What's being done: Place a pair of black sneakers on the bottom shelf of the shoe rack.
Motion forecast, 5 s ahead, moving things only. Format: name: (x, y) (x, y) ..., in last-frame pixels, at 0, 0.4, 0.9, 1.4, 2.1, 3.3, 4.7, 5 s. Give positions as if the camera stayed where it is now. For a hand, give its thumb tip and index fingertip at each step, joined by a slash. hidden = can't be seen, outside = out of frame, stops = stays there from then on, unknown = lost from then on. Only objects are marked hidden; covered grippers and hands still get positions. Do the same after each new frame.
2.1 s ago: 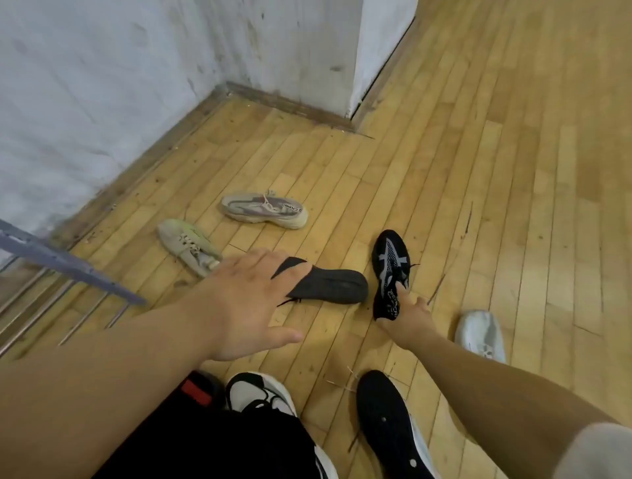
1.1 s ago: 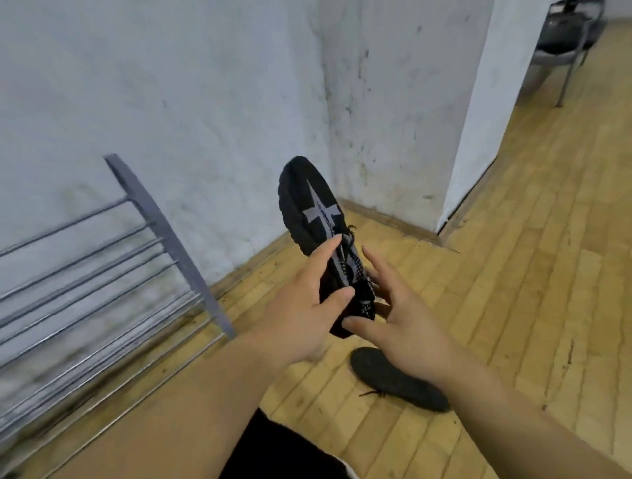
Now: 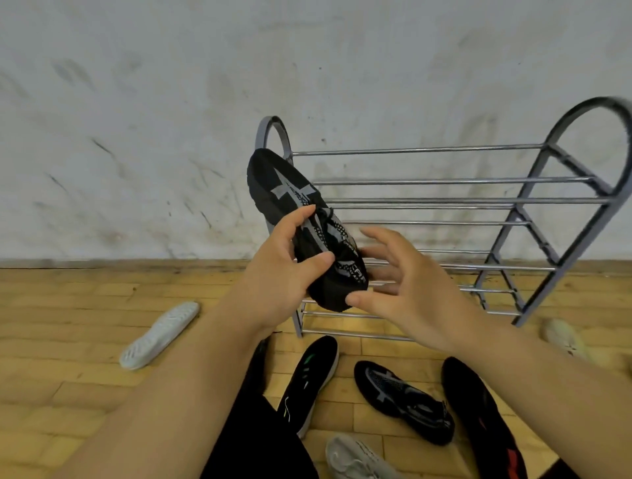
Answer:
black sneaker with grey pattern: (307, 229) (320, 244) (329, 226) (328, 226) (318, 200) (404, 237) (440, 275) (424, 249)
black sneaker with grey pattern: (403, 401) (403, 401) (394, 392) (394, 393) (479, 275) (456, 193) (419, 183) (355, 169)
left hand: (325, 256)/(312, 208) (338, 279)/(338, 233) (350, 265)/(345, 222) (347, 269)/(344, 225) (350, 243)/(337, 185) (421, 257)/(414, 162) (426, 229)/(431, 210) (383, 201)/(387, 182)
right hand: (348, 298)/(354, 228) (410, 379)/(399, 327) (427, 436)/(405, 386) (418, 421)/(402, 381) (531, 305)/(500, 245) (490, 257)/(519, 172) (494, 266)/(510, 171) (456, 275)/(455, 217)

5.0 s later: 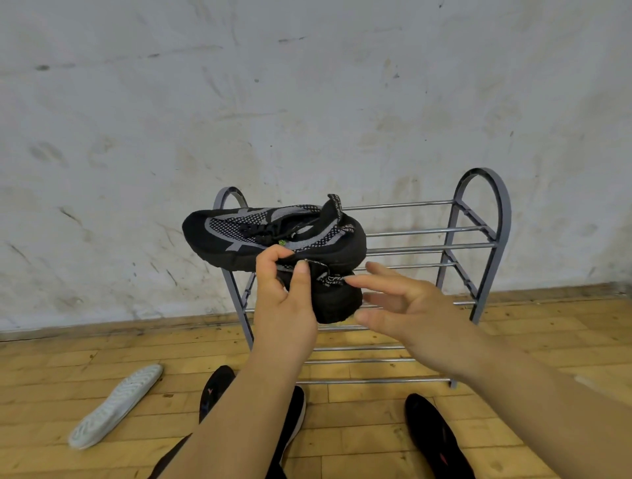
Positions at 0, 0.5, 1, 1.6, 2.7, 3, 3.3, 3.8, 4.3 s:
black sneaker with grey pattern: (331, 294) (339, 293) (341, 301) (328, 318) (470, 400) (440, 378) (426, 361) (418, 365) (416, 362)
black sneaker with grey pattern: (276, 238) (289, 240) (284, 263) (315, 271) (390, 386) (404, 403) (385, 384) (380, 381) (373, 378)
left hand: (300, 259)/(298, 247) (318, 267)/(316, 249) (313, 281)/(324, 257) (307, 296)/(317, 266) (370, 373)/(400, 369) (388, 408)/(420, 403) (394, 397)/(413, 398) (388, 397)/(384, 381) (400, 396)/(385, 385)
right hand: (350, 312)/(343, 270) (344, 294)/(348, 266) (364, 297)/(360, 264) (361, 317)/(351, 282) (506, 406)/(480, 383) (473, 408)/(467, 384) (451, 394)/(448, 372) (440, 398)/(440, 373) (434, 401)/(433, 375)

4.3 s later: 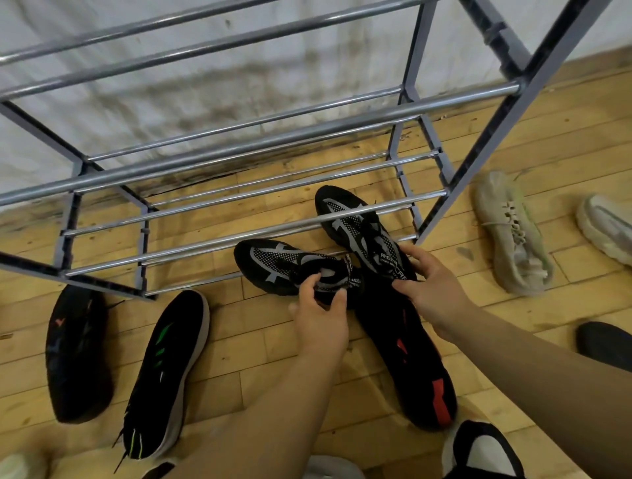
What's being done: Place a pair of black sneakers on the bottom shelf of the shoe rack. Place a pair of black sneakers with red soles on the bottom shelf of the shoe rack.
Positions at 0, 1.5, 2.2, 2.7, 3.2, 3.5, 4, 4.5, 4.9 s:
black sneaker with grey pattern: (364, 235) (376, 199) (398, 191) stops
black sneaker with grey pattern: (296, 269) (330, 206) (345, 203) stops
black sneaker with red heel stripe: (407, 356) (407, 356) (401, 342) (367, 370) hidden hidden hidden hidden hidden
black sneaker with orange marks and dark grey sole: (605, 344) (605, 344) (605, 344) (605, 344) (605, 344) (605, 344) (605, 344) (605, 344) (608, 369)
left hand: (341, 286)/(319, 270) (349, 257)/(339, 221) (379, 331)/(361, 293) (347, 373)/(337, 315) unknown
right hand: (392, 282)/(393, 248) (382, 248)/(388, 212) (408, 328)/(404, 304) (380, 340)/(359, 312) unknown

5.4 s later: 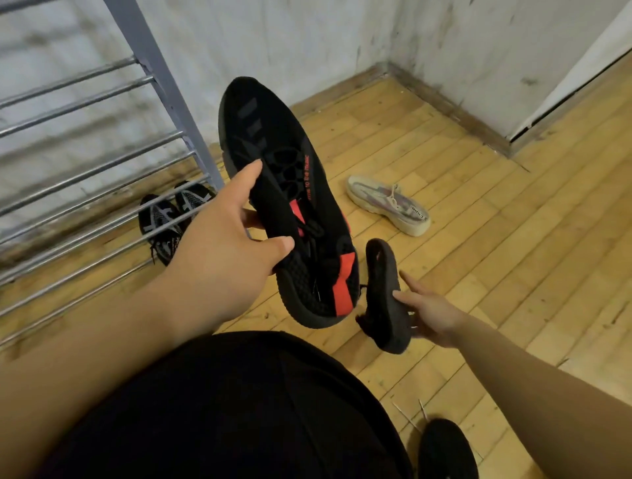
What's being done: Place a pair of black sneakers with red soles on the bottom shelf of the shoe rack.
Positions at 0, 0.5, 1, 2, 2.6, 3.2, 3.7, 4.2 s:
black sneaker with red heel stripe: (291, 202) (275, 217) (280, 233) (269, 251) outside hidden outside outside
black sneaker with orange marks and dark grey sole: (384, 296) (394, 299) (413, 311) (423, 336) (423, 336) hidden hidden hidden
left hand: (284, 244)/(257, 155) (272, 252)/(241, 165) (274, 268)/(252, 186) (271, 300)/(234, 199) (56, 230)/outside unknown
right hand: (388, 292)/(396, 270) (400, 303)/(416, 278) (409, 370)/(416, 338) (446, 316)/(477, 293) (93, 211)/(72, 124) unknown

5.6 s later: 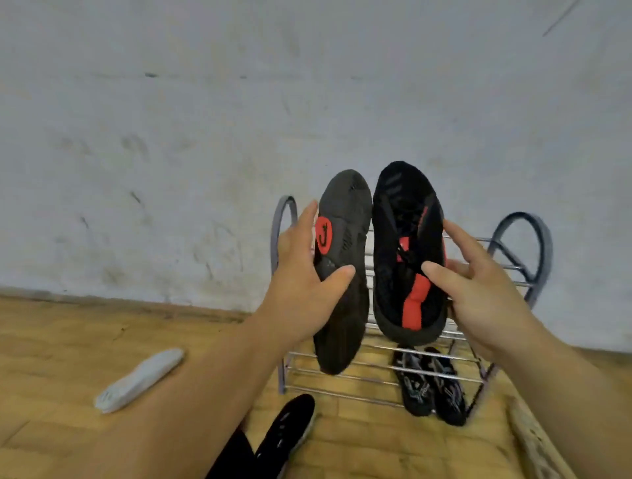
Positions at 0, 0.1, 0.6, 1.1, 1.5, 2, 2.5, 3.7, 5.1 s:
black sneaker with red heel stripe: (409, 253) (457, 274) (455, 304) (464, 293) (452, 301) (486, 355) (494, 414) (450, 355) (454, 336)
black sneaker with red heel stripe: (342, 269) (394, 289) (407, 330) (407, 304) (405, 335) (401, 349) (403, 385) (404, 337) (421, 332)
left hand: (353, 266)/(319, 198) (409, 286)/(367, 210) (441, 282)/(396, 233) (400, 282)/(400, 239) (419, 279)/(401, 265) (416, 330)/(429, 321) (451, 425)/(463, 403) (408, 380)/(409, 352) (436, 374)/(417, 337)
right hand: (424, 267)/(434, 221) (464, 283)/(483, 237) (452, 314)/(467, 263) (473, 297)/(481, 263) (457, 315)/(468, 273) (502, 351)/(482, 320) (509, 405)/(486, 378) (459, 354)/(463, 344) (448, 362)/(455, 338)

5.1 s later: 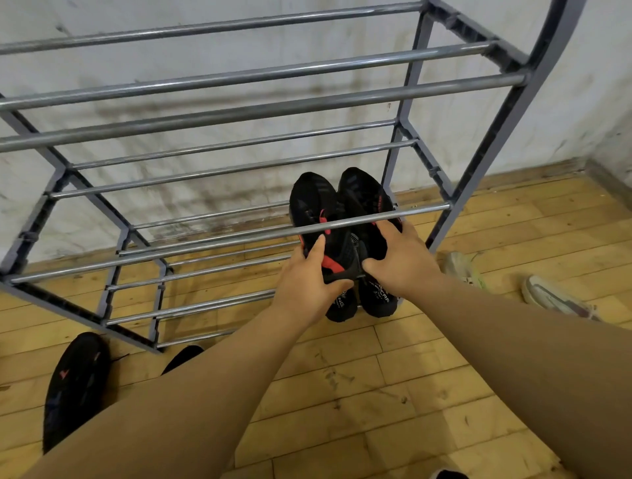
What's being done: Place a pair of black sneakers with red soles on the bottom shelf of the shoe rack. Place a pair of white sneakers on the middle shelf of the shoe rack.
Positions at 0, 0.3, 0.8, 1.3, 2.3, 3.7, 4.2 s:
black sneaker with red heel stripe: (369, 219) (369, 221) (364, 236) (364, 236) (364, 236) (364, 236) hidden
off-white knit lace-up sneaker: outside outside outside outside (202, 435) outside outside
left hand: (351, 280)/(319, 231) (345, 282)/(323, 229) (294, 405)/(286, 340) outside/(244, 454) (102, 446)/(152, 377) outside outside
right hand: (366, 257)/(373, 216) (361, 264)/(376, 217) (338, 383)/(355, 340) outside/(299, 477) outside/(230, 385) unknown

